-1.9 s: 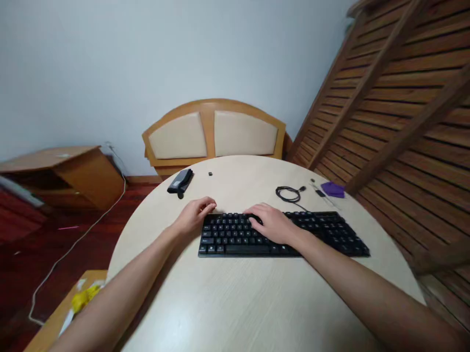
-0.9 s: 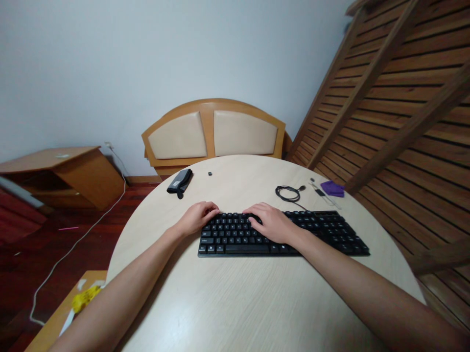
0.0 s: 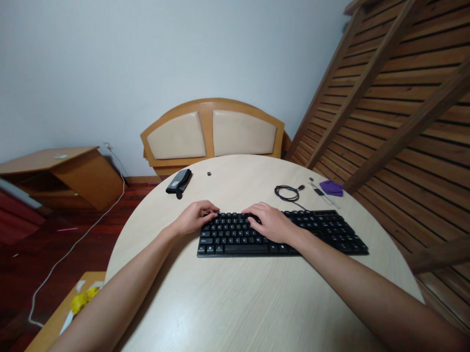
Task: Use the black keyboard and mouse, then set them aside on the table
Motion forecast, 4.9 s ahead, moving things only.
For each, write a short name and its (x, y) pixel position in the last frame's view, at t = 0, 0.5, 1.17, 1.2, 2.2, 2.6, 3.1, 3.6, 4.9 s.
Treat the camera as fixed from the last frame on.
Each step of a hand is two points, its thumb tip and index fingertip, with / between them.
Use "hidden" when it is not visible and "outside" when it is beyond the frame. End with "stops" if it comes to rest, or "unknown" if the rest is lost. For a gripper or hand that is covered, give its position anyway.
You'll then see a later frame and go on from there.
left hand: (217, 214)/(220, 213) (219, 214)/(222, 211) (218, 216)/(223, 214) (218, 216)/(223, 213) (218, 215)/(220, 214) (218, 216)/(221, 216) (217, 216)/(222, 216) (218, 216)/(222, 216) (209, 184)/(211, 178)

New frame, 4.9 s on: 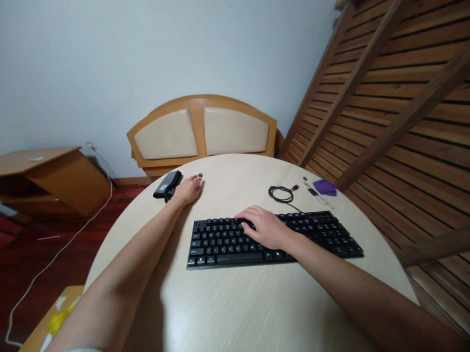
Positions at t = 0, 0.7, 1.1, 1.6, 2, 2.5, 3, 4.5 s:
small black keycap: (201, 175) (197, 198) (195, 211) (196, 222) stops
left hand: (200, 187)/(202, 180) (198, 188)/(202, 189) (197, 209)/(198, 208) (197, 223)/(199, 219) (195, 224)/(200, 224) (197, 224)/(201, 225) (198, 226)/(202, 224) (181, 202)/(180, 196)

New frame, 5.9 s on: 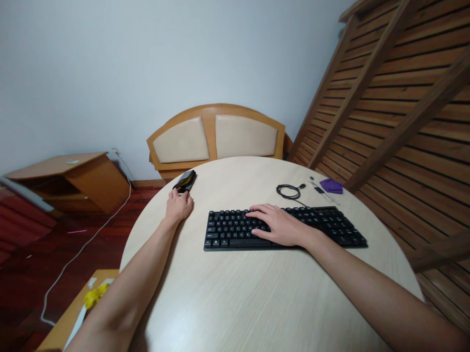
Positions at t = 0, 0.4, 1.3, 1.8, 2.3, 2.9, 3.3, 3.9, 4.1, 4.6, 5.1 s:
black and grey cleaning brush: (185, 182) (185, 181) (187, 177) (191, 181) (192, 200) (196, 199) (205, 216) (201, 218) (196, 219) (203, 213) (201, 215)
left hand: (190, 197)/(188, 194) (191, 197)/(187, 192) (189, 186)/(186, 179) (186, 190)/(188, 187) (191, 209)/(187, 204) (195, 205)/(198, 194) (210, 223)/(217, 210) (208, 222)/(208, 218) (200, 226)/(200, 222) (212, 217)/(214, 206) (207, 218)/(215, 210)
right hand: (254, 231)/(246, 217) (253, 232)/(246, 217) (254, 231)/(246, 216) (255, 229)/(247, 217) (253, 229)/(245, 217) (258, 236)/(250, 221) (260, 246)/(250, 221) (260, 246)/(249, 221) (260, 246)/(249, 221) (255, 239)/(247, 218) (255, 239)/(248, 217)

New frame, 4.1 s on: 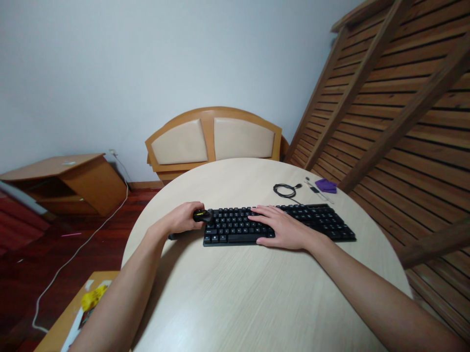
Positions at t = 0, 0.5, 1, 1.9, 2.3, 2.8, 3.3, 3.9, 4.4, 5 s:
black and grey cleaning brush: (198, 216) (205, 210) (204, 212) (204, 208) (201, 211) (203, 222) (203, 205) (206, 217) (206, 223) (217, 207)
left hand: (201, 223)/(201, 220) (212, 215)/(213, 205) (208, 216)/(215, 209) (215, 211)/(215, 202) (212, 215)/(215, 210) (212, 233)/(212, 227) (211, 207)/(212, 199) (215, 223)/(218, 215) (212, 231)/(219, 226) (224, 209)/(227, 198)

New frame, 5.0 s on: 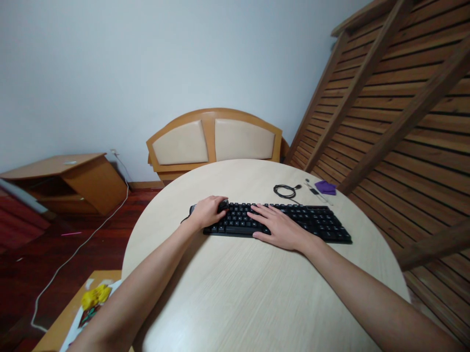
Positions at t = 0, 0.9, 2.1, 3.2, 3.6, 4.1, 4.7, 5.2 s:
black and grey cleaning brush: (218, 207) (215, 221) (217, 209) (208, 214) (214, 231) (215, 205) (222, 210) (224, 224)
left hand: (225, 210)/(227, 199) (218, 225)/(227, 220) (224, 211)/(226, 203) (219, 219)/(225, 212) (222, 246)/(229, 239) (222, 207)/(225, 199) (229, 213)/(232, 206) (233, 228)/(237, 220)
right hand: (255, 235)/(247, 215) (259, 238)/(250, 213) (266, 239)/(261, 211) stops

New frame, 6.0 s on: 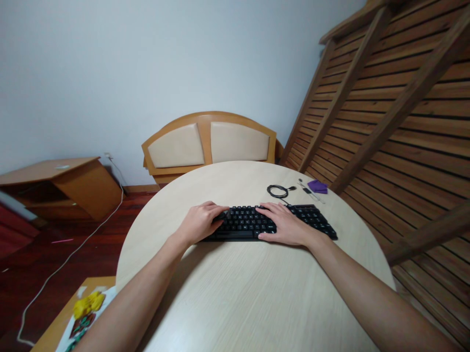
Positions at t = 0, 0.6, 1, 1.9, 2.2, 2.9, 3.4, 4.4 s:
black and grey cleaning brush: (219, 216) (219, 214) (218, 222) (226, 213) (226, 220) (226, 222) (234, 212) (233, 233)
left hand: (220, 219)/(229, 210) (223, 216)/(228, 210) (223, 225)/(228, 217) (231, 216)/(235, 209) (230, 223)/(235, 215) (231, 225)/(239, 217) (237, 215)/(242, 209) (240, 241)/(244, 233)

